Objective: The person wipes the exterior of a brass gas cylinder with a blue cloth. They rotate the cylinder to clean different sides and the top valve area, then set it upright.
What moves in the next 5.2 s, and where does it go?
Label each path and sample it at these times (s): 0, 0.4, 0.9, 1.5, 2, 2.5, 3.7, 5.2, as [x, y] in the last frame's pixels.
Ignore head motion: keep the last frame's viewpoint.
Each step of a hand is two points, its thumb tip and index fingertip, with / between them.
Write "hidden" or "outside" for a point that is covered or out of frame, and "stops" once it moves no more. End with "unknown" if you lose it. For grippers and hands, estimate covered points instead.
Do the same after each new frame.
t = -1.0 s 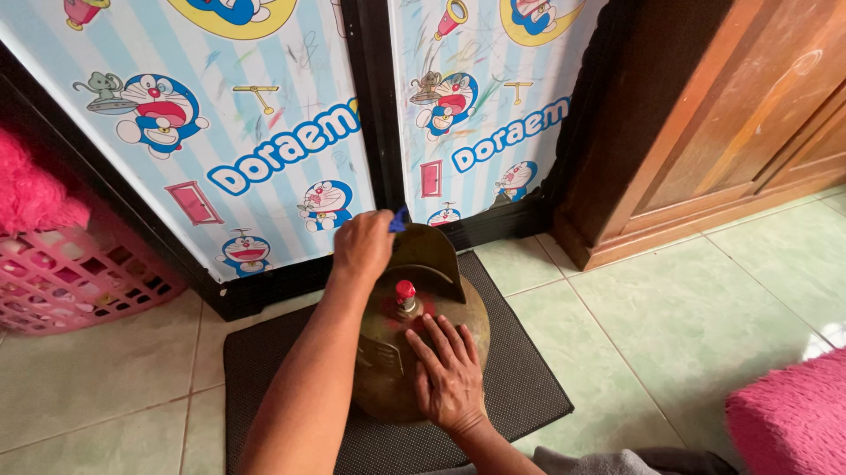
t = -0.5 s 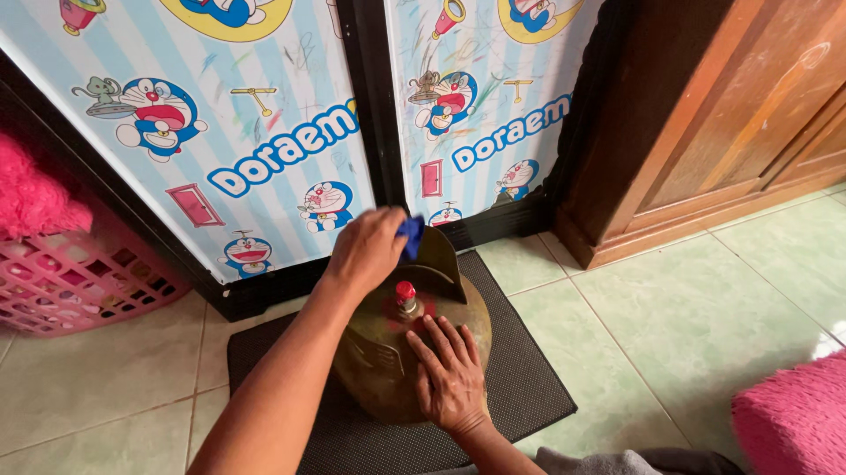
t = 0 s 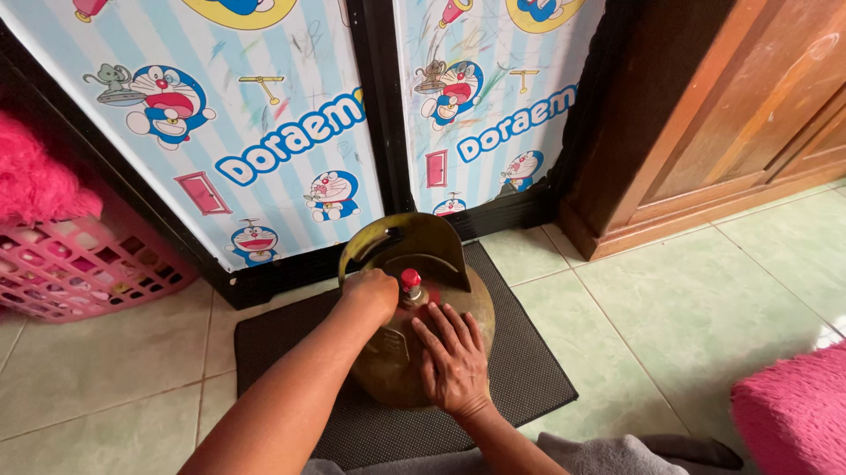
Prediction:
brass gas cylinder: [415, 314] [415, 314] [415, 314] [415, 314] [415, 314] [415, 314] [414, 315] [393, 325]
blue cloth: [422, 268] [426, 312] [372, 353] [418, 328] [417, 307] hidden [464, 282] hidden
left hand: [380, 306]/[381, 298] [420, 300]/[415, 295] [341, 342]/[382, 317] [399, 390]/[366, 343] [399, 399]/[366, 347] [396, 399]/[365, 347] [414, 341]/[345, 311] [363, 355]/[315, 330]
right hand: [426, 352]/[417, 316] [425, 348]/[425, 320] [383, 397]/[382, 344] [436, 349]/[415, 324] [440, 325]/[427, 302] [430, 353]/[405, 329] [458, 281]/[466, 257] [382, 347]/[363, 332]

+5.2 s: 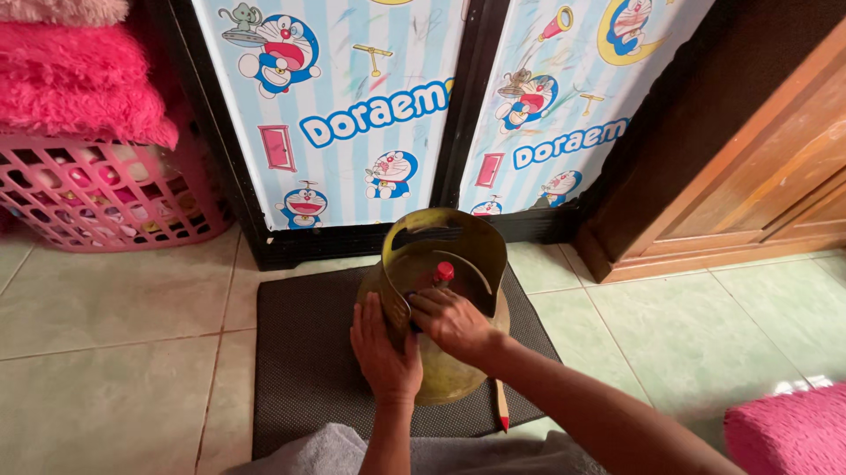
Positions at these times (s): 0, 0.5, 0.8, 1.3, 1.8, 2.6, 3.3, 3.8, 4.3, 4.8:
blue cloth: hidden [421, 266] [453, 275] [470, 299] [462, 315] [505, 300] [504, 292] [505, 307] [506, 330] [484, 334]
left hand: [415, 327]/[374, 297] [412, 324]/[373, 297] [410, 323]/[371, 296] [410, 323]/[373, 298] [412, 321]/[374, 294] [430, 314]/[380, 296] [424, 321]/[377, 303] stops
right hand: [427, 324]/[412, 308] [446, 253]/[421, 257] [473, 277]/[462, 268] [480, 296]/[473, 285] [468, 357]/[458, 316] [501, 333]/[507, 308] [512, 311]/[503, 298] [510, 323]/[495, 312] [509, 336]/[491, 325] [483, 365]/[488, 332]

